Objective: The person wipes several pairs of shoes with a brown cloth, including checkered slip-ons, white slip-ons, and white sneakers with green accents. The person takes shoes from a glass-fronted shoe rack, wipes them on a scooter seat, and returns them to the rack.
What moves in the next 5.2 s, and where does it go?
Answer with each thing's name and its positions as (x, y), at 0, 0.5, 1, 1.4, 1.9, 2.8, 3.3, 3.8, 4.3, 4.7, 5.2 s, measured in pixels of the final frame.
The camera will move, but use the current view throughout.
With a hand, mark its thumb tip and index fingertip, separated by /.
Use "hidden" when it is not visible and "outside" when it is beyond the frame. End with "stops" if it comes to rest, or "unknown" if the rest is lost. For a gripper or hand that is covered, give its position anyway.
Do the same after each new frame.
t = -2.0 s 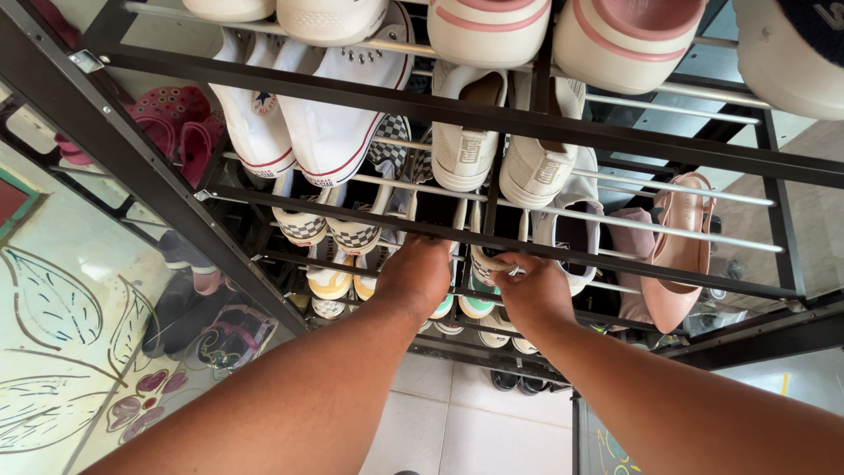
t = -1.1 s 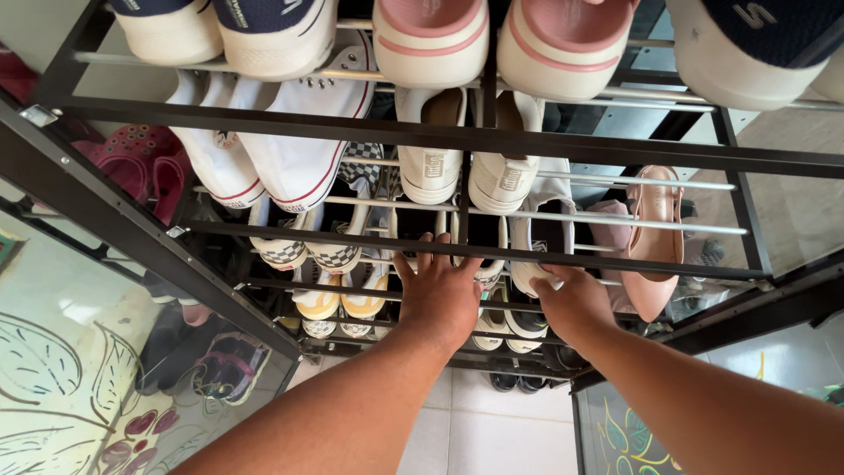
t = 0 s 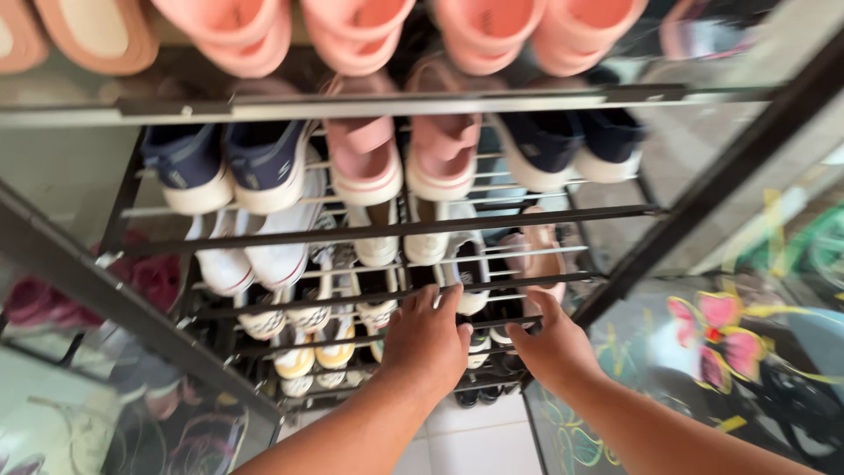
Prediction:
left hand: (464, 330)/(454, 286) (638, 366)/(640, 275) unknown
right hand: (509, 328)/(533, 292) (669, 370)/(723, 304) unknown

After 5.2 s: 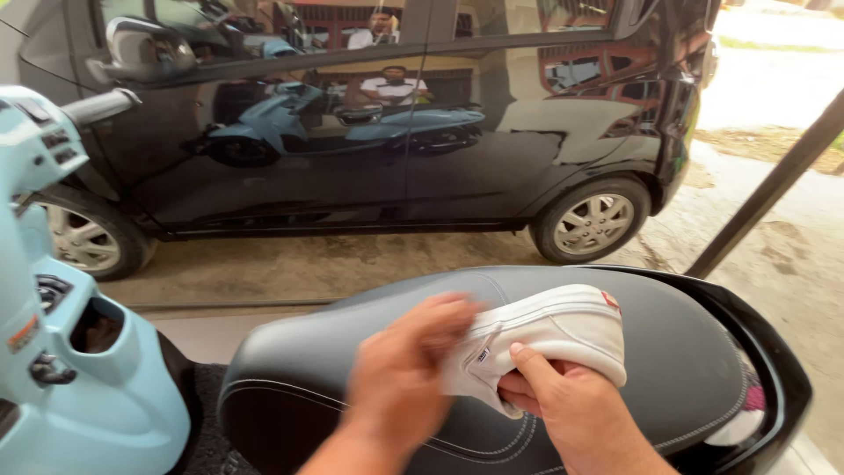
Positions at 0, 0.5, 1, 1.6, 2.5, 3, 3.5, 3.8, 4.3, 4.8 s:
white slip-on shoe: (534, 343) (531, 352) (530, 360) (536, 369) (494, 392) (451, 343) (467, 348) (472, 346) (471, 352) (470, 363)
brown cloth: (446, 332) (428, 344) (409, 355) (358, 385) (381, 430) (341, 296) (406, 384) (417, 290) (374, 373) (338, 336)
left hand: (452, 329)/(469, 306) (429, 357)/(452, 313) (415, 361)/(435, 326) (349, 379)/(368, 367) (382, 417)/(387, 422) (350, 315)/(343, 300) (386, 349)/(404, 346) (410, 298)/(423, 280) (345, 350)/(373, 348) (322, 326)/(334, 317)
right hand: (516, 346)/(506, 338) (533, 335)/(519, 338) (554, 339)/(536, 346) (552, 354)/(539, 352) (488, 374)/(492, 359) (486, 406)/(498, 371) (508, 342)/(510, 377) (506, 325)/(498, 359) (527, 372)/(549, 388) (547, 367)/(547, 380)

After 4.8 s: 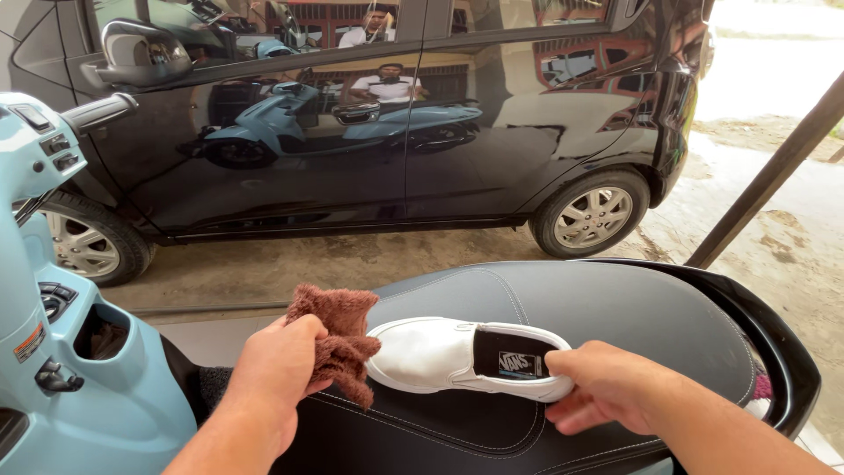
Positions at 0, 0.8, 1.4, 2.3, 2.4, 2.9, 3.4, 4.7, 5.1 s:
white slip-on shoe: (470, 359) (397, 358) (451, 358) (449, 384) (458, 349) (466, 353) (456, 326) hidden (476, 304)
brown cloth: (335, 339) (508, 305) (363, 344) (274, 374) (264, 366) (296, 371) (415, 264) (477, 222) (333, 296)
left hand: (318, 330)/(330, 320) (484, 329)/(511, 297) (366, 355)/(400, 321) (261, 362)/(285, 360) (254, 356)/(277, 355) (280, 349)/(293, 347) (408, 275)/(426, 261) (461, 299)/(494, 232) (365, 309)/(382, 274)
right hand: (547, 358)/(547, 371) (477, 359)/(496, 287) (505, 372)/(527, 291) (521, 334)/(527, 337) (533, 321)/(531, 342) (538, 399)/(541, 376) (466, 290)/(457, 325) (520, 214)/(498, 234) (529, 220)/(528, 260)

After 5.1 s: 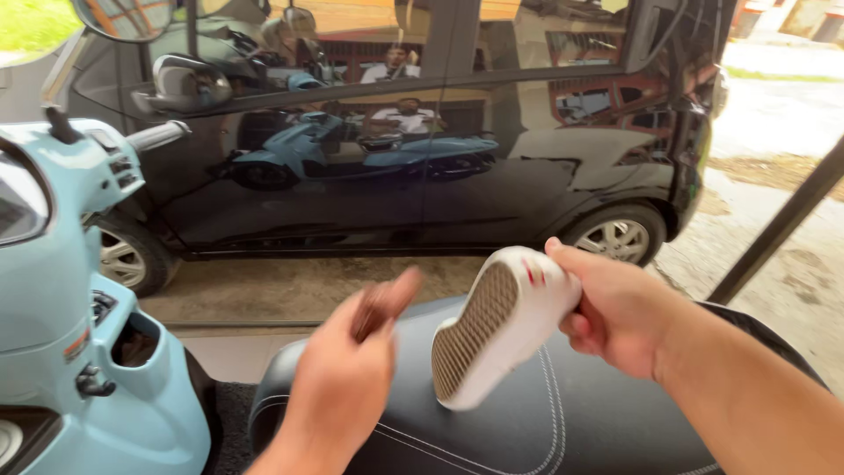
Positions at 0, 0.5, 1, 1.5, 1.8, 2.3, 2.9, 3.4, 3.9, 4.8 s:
white slip-on shoe: (501, 323) (523, 353) (545, 350) (552, 359) (542, 368) (498, 333) outside hidden hidden hidden
brown cloth: (373, 311) (423, 320) (449, 326) (507, 346) (384, 356) (374, 369) outside hidden hidden hidden
left hand: (396, 325)/(412, 292) (442, 342)/(466, 316) (442, 345)/(450, 315) (473, 362)/(488, 315) (378, 364)/(390, 347) (361, 341)/(321, 346) outside unknown
right hand: (553, 245)/(552, 283) (565, 270)/(549, 305) (593, 275)/(573, 306) (587, 281)/(568, 313) (599, 296)/(580, 319) (560, 345)/(560, 343) outside unknown

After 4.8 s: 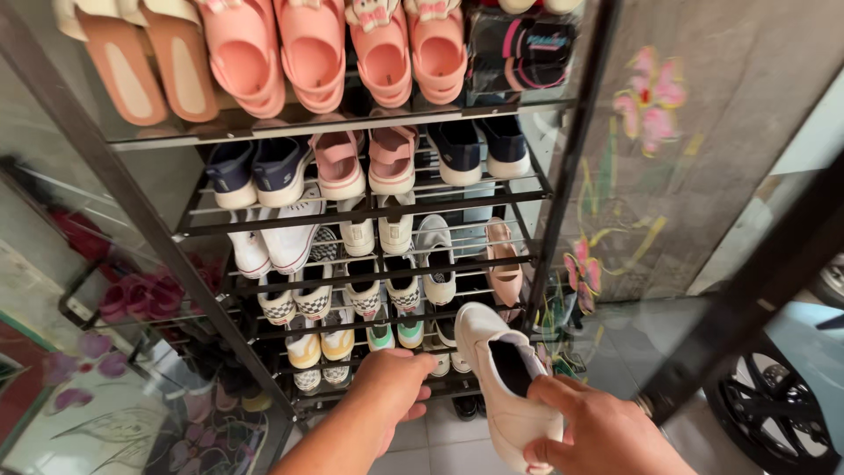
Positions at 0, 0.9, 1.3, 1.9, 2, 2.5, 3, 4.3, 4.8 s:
white slip-on shoe: (508, 383) (489, 294) (472, 275) (472, 258) (473, 253) (469, 237) (473, 248) stops
white slip-on shoe: (437, 260) (437, 260) (430, 246) (436, 240) (436, 237) (435, 236) (441, 254) stops
checkered slip-on shoe: (363, 284) (363, 284) (363, 284) (363, 284) (363, 284) (363, 284) (363, 284) (366, 254) (367, 257)
checkered slip-on shoe: (401, 280) (401, 280) (401, 280) (401, 280) (401, 280) (401, 280) (401, 280) (402, 254) (399, 256)
left hand: (435, 358)/(429, 361) (445, 302)/(433, 283) (447, 285)/(434, 261) (439, 256)/(438, 258) (441, 255)/(438, 255) (444, 254)/(443, 259) (409, 271)/(396, 275) (374, 268)/(366, 263) (372, 268)/(366, 263)
right hand: (527, 453)/(527, 399) (488, 321)/(494, 305) (475, 297)/(479, 287) (469, 279)/(471, 269) (468, 272)/(470, 260) (469, 263)/(471, 252) (443, 274)/(459, 262) (404, 263)/(398, 265) (400, 258)/(397, 266)

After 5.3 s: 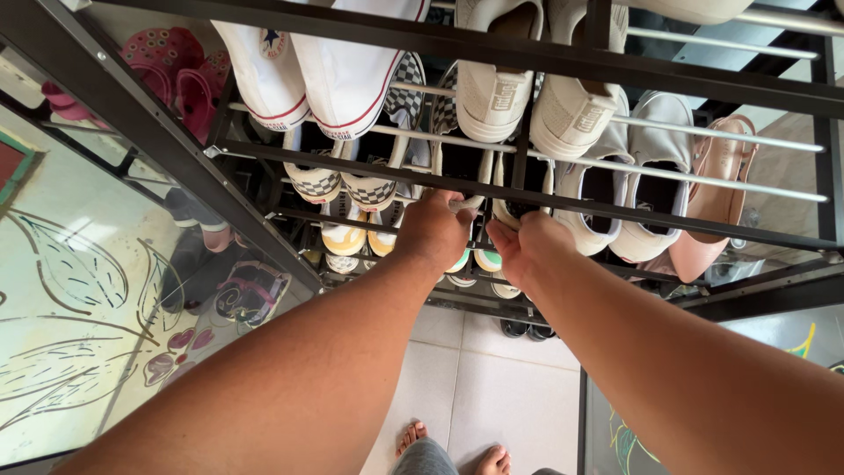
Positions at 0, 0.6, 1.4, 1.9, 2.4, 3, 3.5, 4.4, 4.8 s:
checkered slip-on shoe: (462, 161) (464, 199) (464, 199) (464, 199) (464, 199) (464, 199) hidden hidden hidden
checkered slip-on shoe: (524, 178) (530, 211) (530, 211) (530, 211) (530, 211) (530, 211) hidden hidden hidden
left hand: (470, 213)/(457, 197) (426, 228)/(389, 202) (390, 224)/(350, 188) (388, 282)/(350, 240) outside/(382, 410) unknown
right hand: (532, 217)/(520, 214) (529, 226)/(509, 250) (475, 225)/(465, 228) (495, 300)/(488, 297) outside unknown

